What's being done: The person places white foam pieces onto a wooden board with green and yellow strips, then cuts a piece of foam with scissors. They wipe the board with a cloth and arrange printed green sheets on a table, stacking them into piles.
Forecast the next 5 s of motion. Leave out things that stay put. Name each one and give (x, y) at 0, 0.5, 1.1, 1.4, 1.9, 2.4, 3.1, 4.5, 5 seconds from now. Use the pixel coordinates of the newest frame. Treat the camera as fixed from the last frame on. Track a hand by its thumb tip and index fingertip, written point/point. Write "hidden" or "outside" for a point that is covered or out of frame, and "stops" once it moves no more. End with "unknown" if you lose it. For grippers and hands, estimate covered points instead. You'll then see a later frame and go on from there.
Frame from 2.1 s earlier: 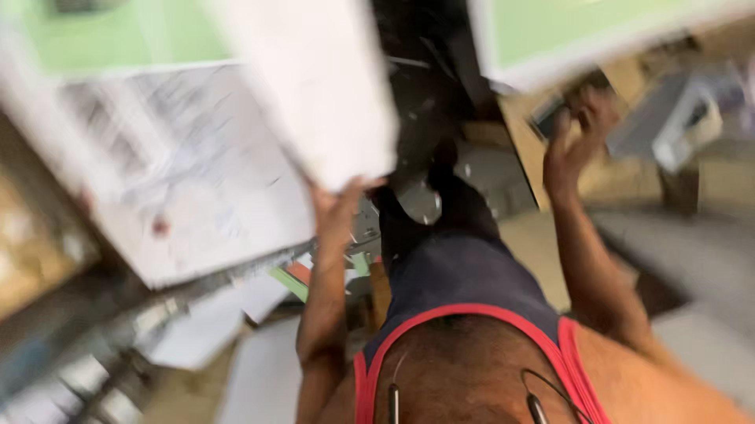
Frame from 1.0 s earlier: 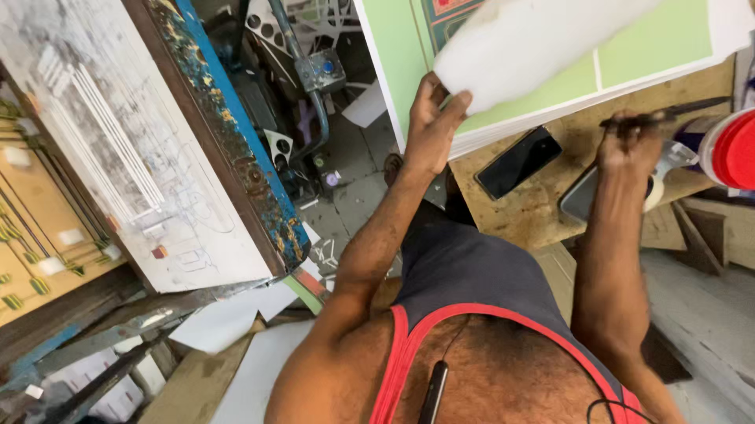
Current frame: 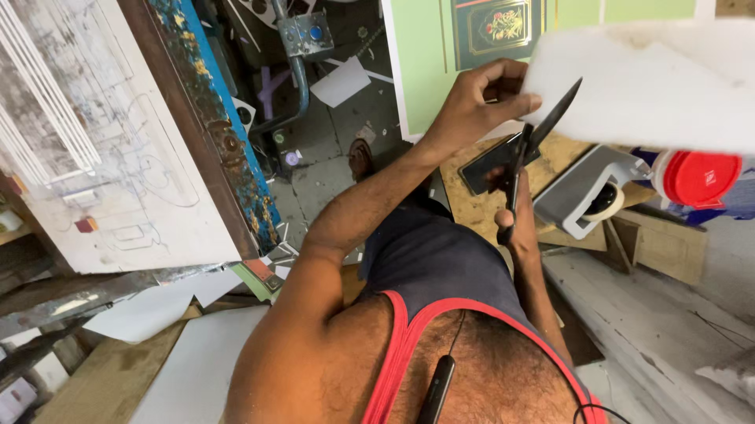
large white foam sheet: (655, 82) (649, 85) (650, 122) (649, 83) (548, 104) stops
black-handled scissors: (520, 159) (516, 150) (516, 155) (522, 142) (508, 142) (498, 147) (498, 164) (513, 235) (513, 222)
small white foam pieces: hidden hidden hidden (519, 104) (503, 100) (485, 112) (484, 87) (491, 189) (507, 171)
left hand: (534, 103)/(535, 78) (523, 101)/(525, 82) (528, 115)/(528, 97) (525, 102)/(524, 94) (503, 92)/(508, 97) (490, 108)/(495, 103) (477, 101)/(485, 76) (518, 188)/(516, 166) (510, 179)/(516, 164)
right hand: (507, 222)/(501, 171) (491, 191)/(492, 192) (487, 194)/(492, 182) (491, 190)/(492, 196) (487, 193)/(485, 204) (481, 186)/(486, 205) (491, 221)/(478, 194) (487, 254)/(481, 264) (496, 261)/(481, 250)

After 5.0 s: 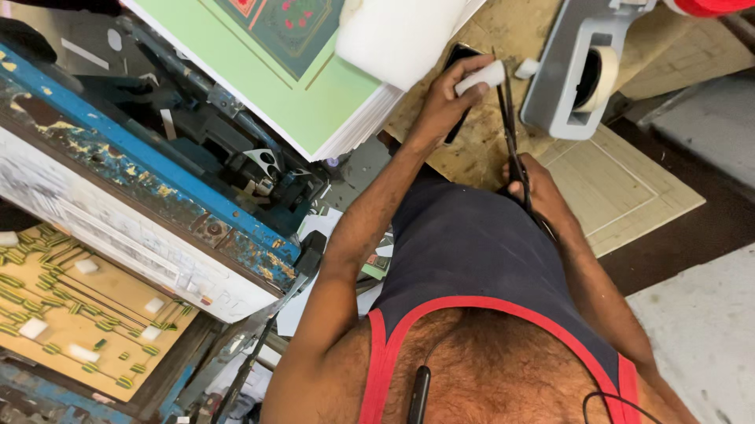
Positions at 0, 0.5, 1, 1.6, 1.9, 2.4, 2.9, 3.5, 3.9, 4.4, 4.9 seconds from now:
black-handled scissors: (510, 135) (505, 129) (525, 136) (513, 116) (511, 114) (497, 123) (548, 93) (529, 70) (526, 64) stops
small white foam pieces: (480, 79) (487, 79) (485, 88) (504, 71) (503, 64) (487, 75) (529, 61) (437, 118) (465, 125) (578, 116) (659, 106)
round red plastic lid: (715, 5) (715, 5) (715, 5) (715, 5) (715, 5) (715, 5) (715, 5) (715, 5) (715, 5) (715, 5) outside
left hand: (487, 87)/(489, 62) (500, 83)/(491, 50) (499, 89)/(501, 63) (511, 81)/(505, 54) (508, 72)/(505, 49) (499, 49)/(510, 39) (530, 62)/(552, 34) (451, 118)/(448, 98) (476, 132)/(476, 111) (580, 132)/(597, 54) outside
right hand: (512, 187)/(510, 171) (498, 168)/(512, 171) (512, 173)/(516, 185) (508, 172)/(504, 155) (508, 170)/(503, 154) (496, 162)/(510, 178) (537, 141)/(524, 143) (495, 122)/(511, 101) (500, 145)/(510, 112) (584, 100)/(574, 88) (717, 74)/(685, 77)

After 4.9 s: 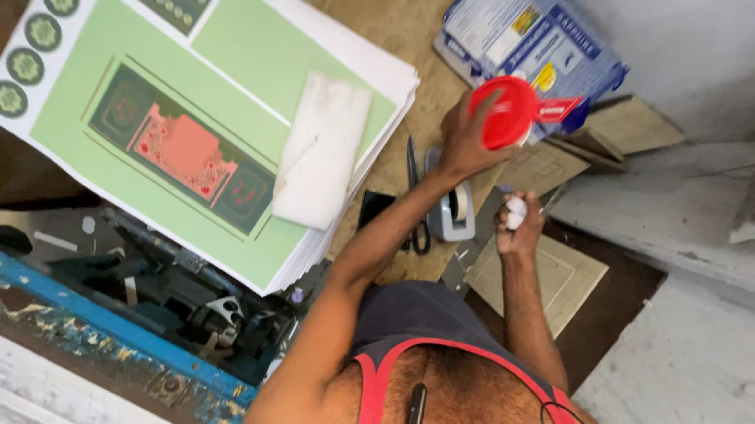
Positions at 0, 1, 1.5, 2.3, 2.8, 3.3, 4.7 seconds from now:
small white foam pieces: (514, 213) (472, 166) (469, 167) (476, 160) (479, 161) (493, 229) (314, 315)
round red plastic lid: (504, 113) (250, 127) (250, 127) (250, 127) (250, 127) hidden hidden
left hand: (510, 150)/(495, 89) (483, 121)/(485, 114) (471, 127)/(470, 123) (459, 120)/(467, 114) (244, 176)/(199, 170) unknown
right hand: (536, 189)/(521, 194) (464, 154)/(474, 149) (461, 156)/(473, 147) (467, 146)/(477, 141) (455, 142)/(460, 138) (500, 211)/(497, 213) (302, 318)/(303, 307)

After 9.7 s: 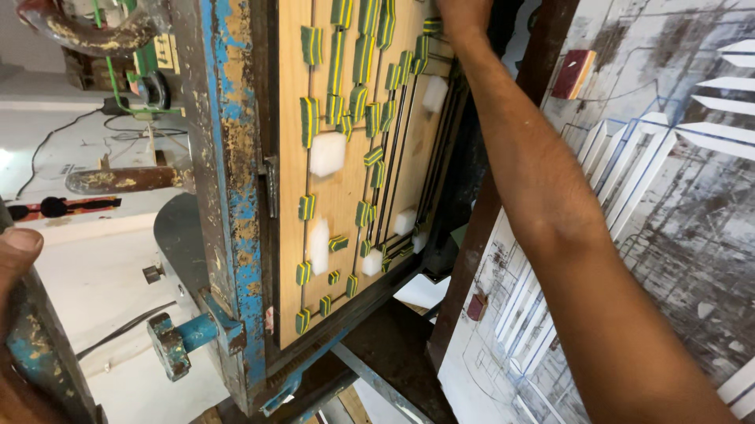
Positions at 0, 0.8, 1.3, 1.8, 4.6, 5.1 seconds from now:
small white foam pieces: hidden hidden (224, 84) (228, 48) hidden hidden
left hand: (48, 243)/(45, 231) (50, 239)/(22, 225) (247, 117)/(120, 93) (215, 73)/(63, 40) (168, 51)/(152, 54) (174, 48)/(123, 24)

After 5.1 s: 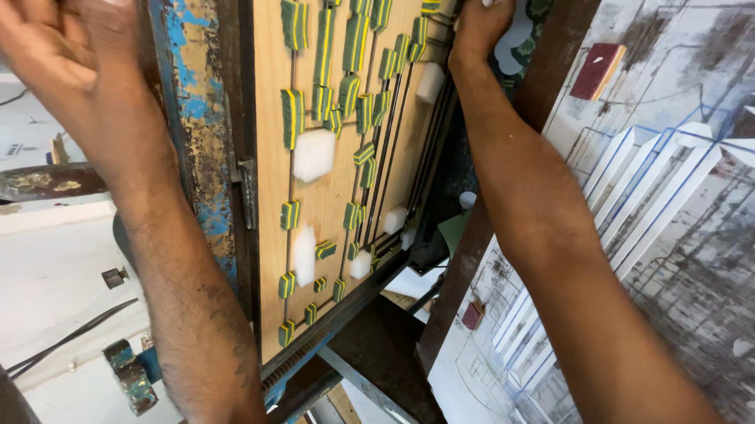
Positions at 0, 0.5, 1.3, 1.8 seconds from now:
small white foam pieces: hidden hidden outside (216, 6)
left hand: (116, 13)/outside (184, 55)/outside (199, 32)/outside (192, 34)/outside

